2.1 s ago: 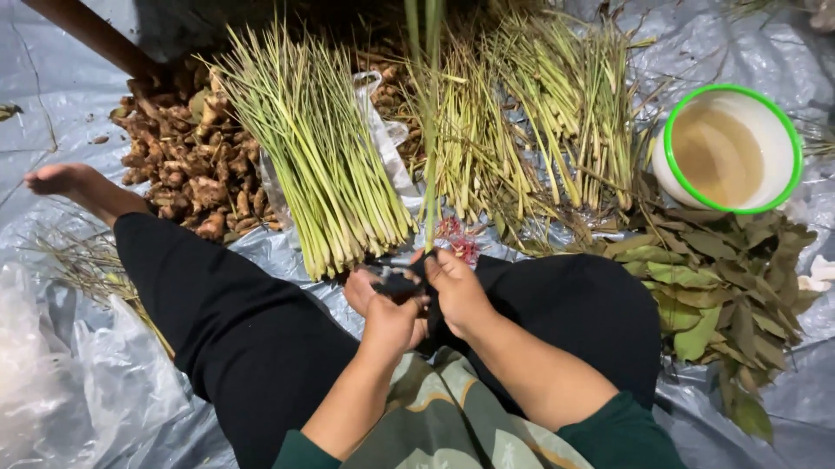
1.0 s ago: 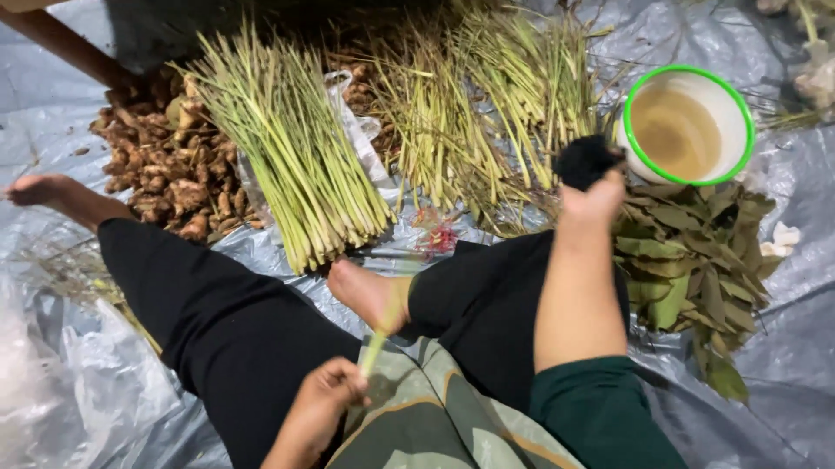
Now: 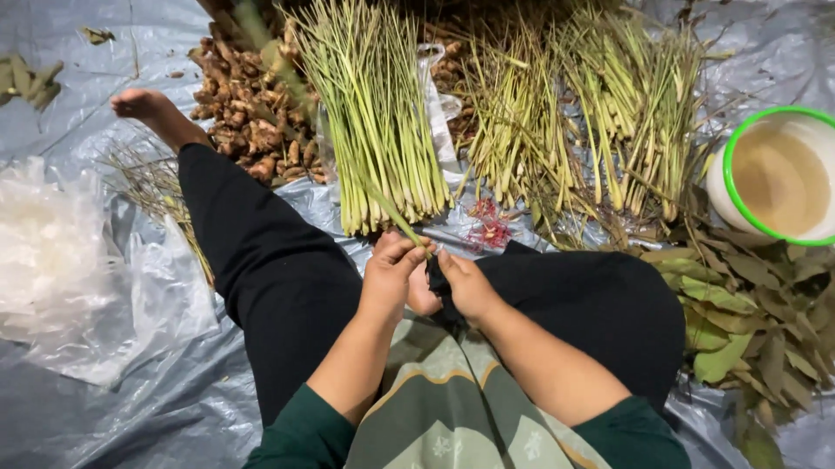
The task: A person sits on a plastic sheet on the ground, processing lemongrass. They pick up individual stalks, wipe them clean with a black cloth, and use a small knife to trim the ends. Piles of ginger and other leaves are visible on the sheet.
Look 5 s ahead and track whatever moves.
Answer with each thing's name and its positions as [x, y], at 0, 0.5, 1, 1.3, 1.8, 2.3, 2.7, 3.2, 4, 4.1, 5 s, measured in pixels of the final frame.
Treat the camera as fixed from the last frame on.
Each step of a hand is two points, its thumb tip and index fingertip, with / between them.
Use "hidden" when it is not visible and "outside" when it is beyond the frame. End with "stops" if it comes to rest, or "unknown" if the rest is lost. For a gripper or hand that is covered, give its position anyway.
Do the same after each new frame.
black cloth: [441, 287] [420, 287] [436, 305] [443, 296] [468, 263] [641, 211] [605, 201] [620, 176] [461, 298] [455, 309] [442, 284]
thick lemongrass stalk: [337, 147] [363, 158] [311, 101] hidden hidden hidden hidden hidden hidden hidden hidden
thin lemongrass stalk with dry tip: hidden hidden hidden hidden hidden hidden hidden hidden [402, 128] [366, 147] [500, 172]
left hand: [423, 249]/[425, 239] [414, 244]/[411, 245] [370, 184]/[352, 174] [415, 171]/[391, 131] [421, 194]/[418, 172] [432, 192]/[437, 166] [450, 272]/[455, 251] [448, 272]/[458, 261] [449, 272]/[458, 268] [433, 272]/[440, 267] [442, 304]/[442, 297]
right hand: [444, 250]/[426, 269] [418, 273]/[414, 259] [425, 287]/[427, 291] [439, 283]/[433, 278] [467, 258]/[467, 245] [654, 180]/[650, 194] [599, 193]/[611, 192] [613, 180]/[618, 186] [441, 289]/[447, 277] [435, 306]/[441, 288] [447, 282]/[440, 270]

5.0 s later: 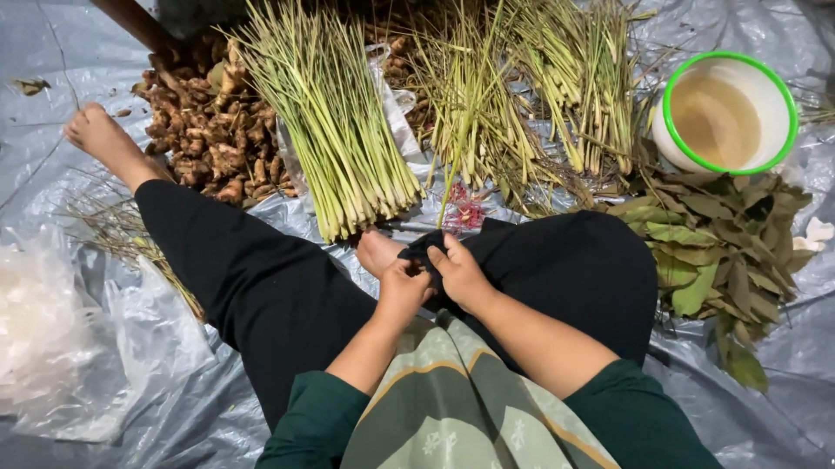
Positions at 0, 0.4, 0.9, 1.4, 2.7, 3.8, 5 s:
black cloth: [425, 253] [457, 240] [457, 236] [408, 283] [397, 290] [407, 282] [447, 241]
thin lemongrass stalk with dry tip: [463, 137] [502, 144] [497, 161] [313, 173] [271, 187] [331, 161] [421, 141]
left hand: [430, 275]/[429, 268] [450, 284]/[444, 273] [451, 283]/[444, 274] [397, 250]/[401, 249] [341, 227]/[345, 225] [403, 249]/[404, 243] [416, 261]/[410, 245]
right hand: [430, 250]/[422, 240] [463, 221]/[457, 224] [462, 220]/[457, 228] [406, 280]/[411, 287] [398, 288]/[392, 288] [401, 276]/[408, 276] [459, 216]/[443, 212]

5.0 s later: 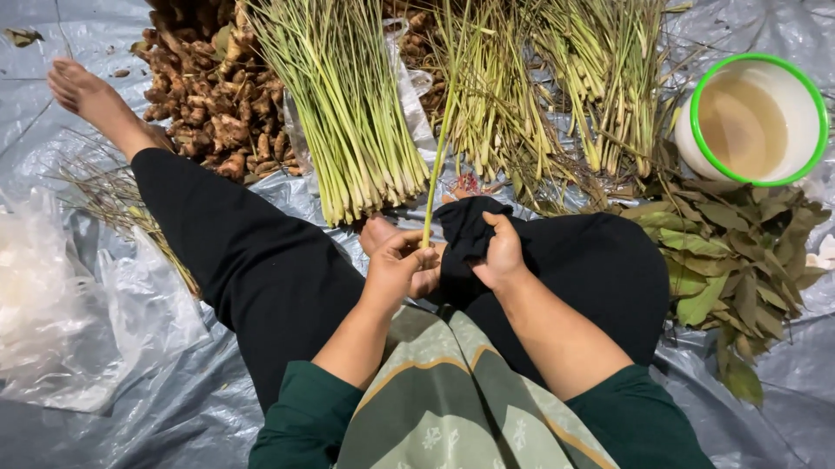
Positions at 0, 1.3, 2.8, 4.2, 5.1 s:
black cloth: [467, 232] [457, 247] [439, 249] [711, 162] [417, 291]
thin lemongrass stalk with dry tip: [446, 124] [502, 146] [359, 191] [520, 219] [321, 132]
left hand: [433, 251]/[427, 233] [458, 273]/[455, 268] [397, 295]/[406, 283] [423, 342]/[435, 342] [378, 217]/[378, 211]
right hand: [481, 206]/[465, 202] [465, 222]/[458, 229] [468, 230]/[457, 249] [759, 173]/[739, 171] [408, 293]/[411, 286]

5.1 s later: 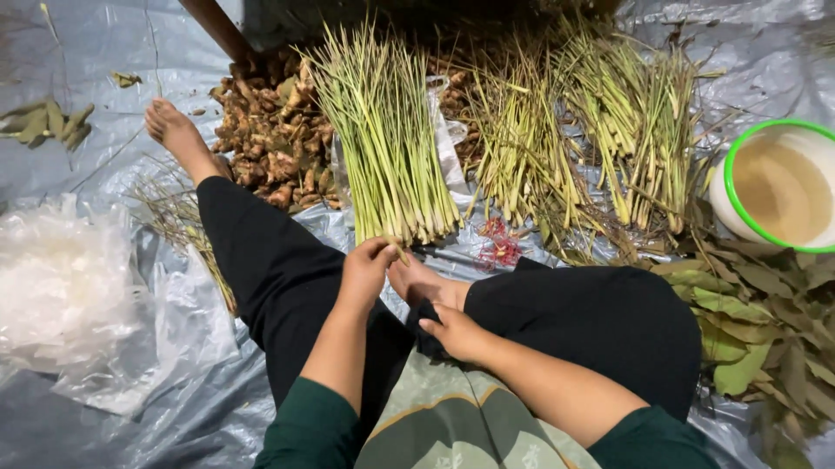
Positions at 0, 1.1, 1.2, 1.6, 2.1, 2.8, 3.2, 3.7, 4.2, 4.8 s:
black cloth: [425, 322] [424, 230] [421, 232] [422, 231] [598, 173] [604, 185] [647, 191] [539, 249] [531, 254] [547, 235]
slender lemongrass stalk: hidden hidden hidden hidden hidden hidden [622, 122] [560, 140] [490, 179] [485, 176]
leafy lemongrass stalk: hidden hidden hidden hidden hidden hidden [663, 93] [606, 112] [564, 125] [641, 149]
left hand: [395, 247]/[396, 242] [416, 212]/[380, 183] [423, 218]/[387, 187] [417, 218]/[378, 183] [484, 301]/[489, 281] [482, 292]/[484, 272] [480, 288]/[483, 275] [474, 268]/[477, 264] [484, 287]/[483, 276] [475, 285]/[479, 276]
right hand: [416, 322]/[421, 316] [426, 235]/[427, 215] [424, 241]/[423, 216] [433, 236]/[428, 210] [587, 175]/[596, 189] [607, 197]/[608, 203] [628, 188]/[628, 194] [513, 253]/[525, 254] [513, 238]/[522, 245] [571, 217]/[560, 206]

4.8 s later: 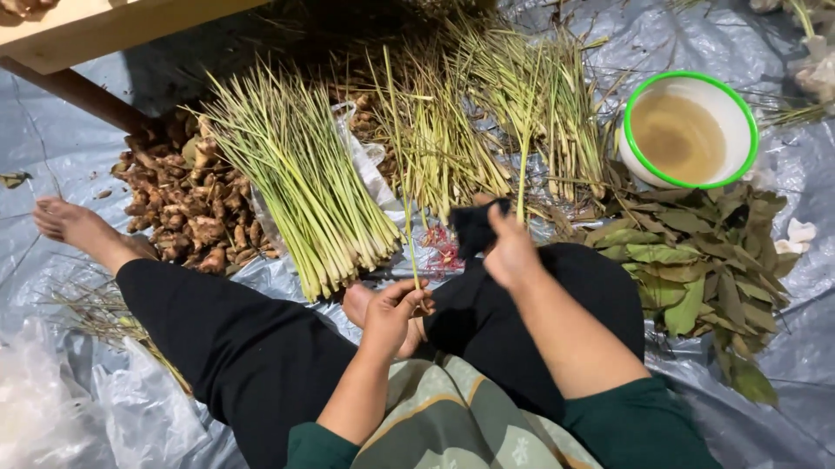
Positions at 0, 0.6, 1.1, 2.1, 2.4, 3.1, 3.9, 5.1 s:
black cloth: [475, 227] [440, 247] [609, 166] [443, 253] [437, 251] [427, 261] [455, 230] [419, 240]
slender lemongrass stalk: [403, 182] [451, 214] [435, 218] [424, 228] [418, 221] [407, 216] [416, 217] [263, 239]
left hand: [421, 292]/[423, 282] [431, 316]/[427, 311] [416, 326]/[413, 324] [414, 319]/[401, 308] [413, 318]/[401, 309] [405, 312]/[394, 307] [395, 314]/[392, 317] [364, 285]/[365, 286]
right hand: [492, 205]/[480, 196] [442, 232]/[433, 233] [637, 161]/[633, 161] [419, 253]/[424, 246] [414, 251]/[430, 218] [421, 263]/[409, 251] [409, 257]/[404, 263] [418, 231]/[409, 243]

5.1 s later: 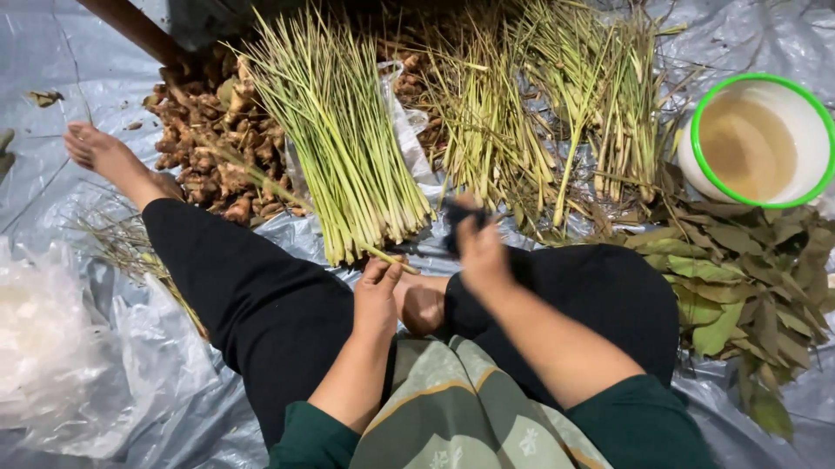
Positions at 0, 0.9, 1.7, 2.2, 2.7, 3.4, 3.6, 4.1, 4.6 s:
black cloth: [463, 221] [430, 235] [584, 173] [414, 265] [411, 294] [561, 179] [604, 177] [570, 173] [538, 217]
slender lemongrass stalk: [300, 202] [331, 200] [538, 209] [340, 169] [295, 155] hidden hidden hidden hidden
leafy lemongrass stalk: [577, 130] [577, 130] [577, 130] [577, 130] [577, 130] [577, 130] [577, 130] [594, 94] [512, 68]
left hand: [397, 260]/[397, 262] [384, 261]/[393, 256] [440, 314]/[444, 310] [403, 266]/[410, 259] [334, 232]/[331, 226] [321, 227]/[316, 225] [308, 220]/[323, 228] [324, 223]/[324, 212] [379, 244]/[378, 234]
right hand: [464, 212]/[452, 223] [437, 210]/[422, 236] [610, 143]/[587, 155] [406, 270]/[414, 263] [406, 298]/[410, 291] [542, 185]/[551, 188] [590, 176]/[596, 181] [563, 175]/[572, 190] [523, 217]/[529, 200]

